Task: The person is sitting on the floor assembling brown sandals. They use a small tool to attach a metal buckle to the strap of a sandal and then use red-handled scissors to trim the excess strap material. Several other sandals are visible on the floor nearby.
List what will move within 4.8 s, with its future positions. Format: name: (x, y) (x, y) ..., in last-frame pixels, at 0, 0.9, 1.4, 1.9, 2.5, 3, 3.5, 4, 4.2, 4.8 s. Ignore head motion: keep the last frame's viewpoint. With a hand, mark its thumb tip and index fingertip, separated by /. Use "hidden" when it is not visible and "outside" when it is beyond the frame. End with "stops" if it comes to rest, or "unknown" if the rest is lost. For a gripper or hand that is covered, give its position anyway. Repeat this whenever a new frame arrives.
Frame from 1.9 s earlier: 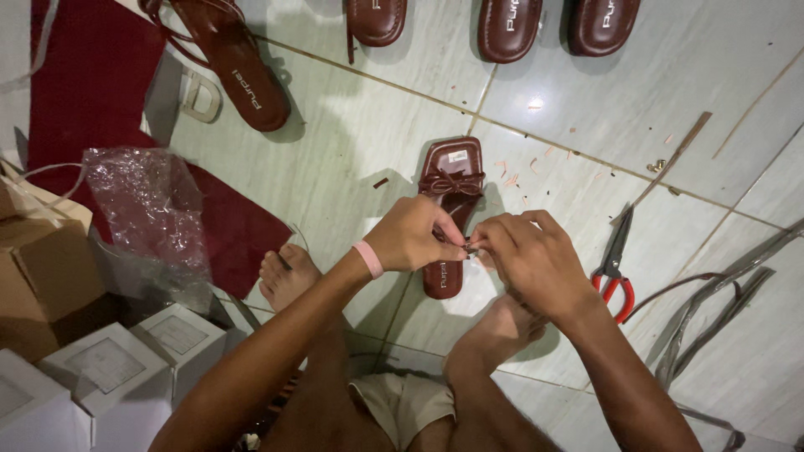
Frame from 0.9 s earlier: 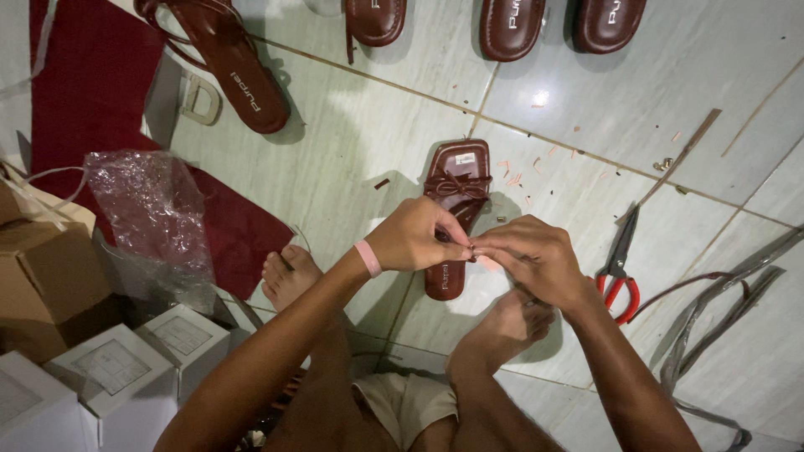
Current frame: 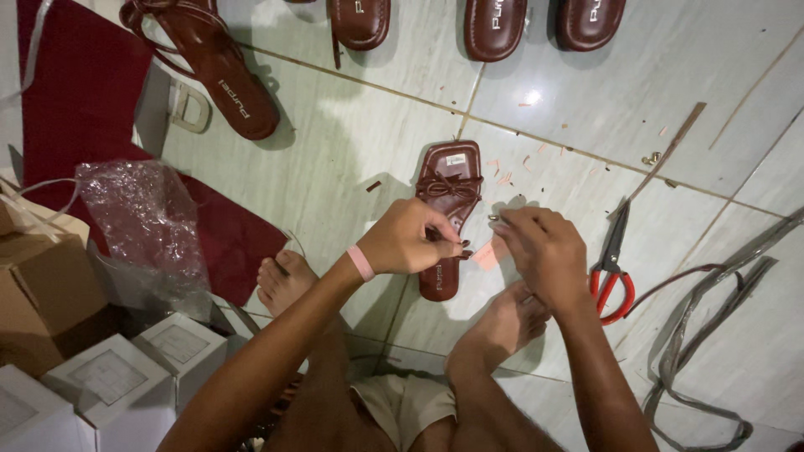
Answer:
brown sandal with bow: (446, 216) (448, 219) (445, 219) (446, 224) (448, 224) (446, 226) (448, 228) (448, 232) (449, 236) (446, 239)
small metal buckle: (465, 245) (462, 248) (459, 248) (459, 247) (465, 253) (466, 260) (465, 261) (465, 266) (463, 268) (458, 267)
left hand: (455, 252)/(454, 245) (459, 238)/(456, 238) (455, 238)/(459, 237) (451, 252)/(453, 248) (457, 256)/(458, 255) (456, 263)/(457, 259) (458, 269)/(457, 259) (457, 273)/(457, 263) (458, 278)/(456, 265) (454, 266)/(444, 259)
right hand: (500, 229)/(505, 212) (469, 257)/(473, 251) (471, 258)/(474, 253) (477, 250)/(473, 243) (477, 255)/(477, 249) (478, 266)/(475, 253) (476, 268)/(472, 258) (475, 268)/(472, 259) (473, 270)/(467, 259) (470, 265)/(464, 257)

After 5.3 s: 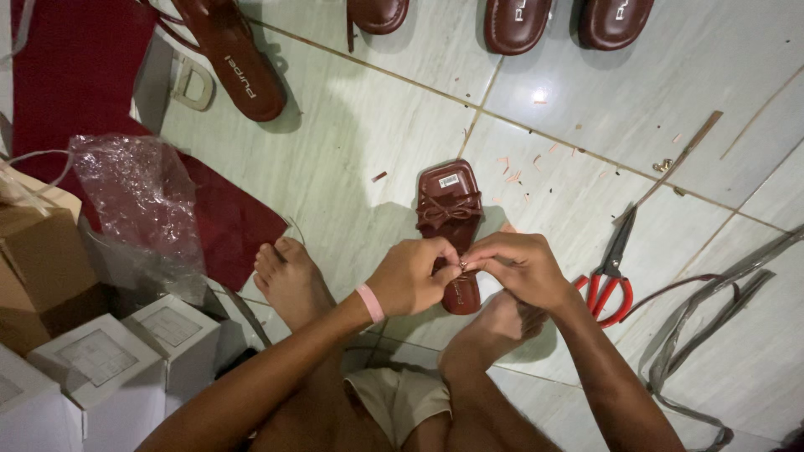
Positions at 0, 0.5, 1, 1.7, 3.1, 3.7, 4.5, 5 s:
small metal buckle: (462, 265) (464, 267) (466, 265) (464, 265) (465, 270) (466, 271) (467, 281) (468, 282)
right hand: (473, 264)/(467, 256) (476, 270)/(470, 262) (477, 271)/(476, 261) (476, 269)/(474, 262) (477, 275)/(473, 266) (475, 279)/(475, 269) (480, 287)/(473, 278) (482, 298)/(472, 288)

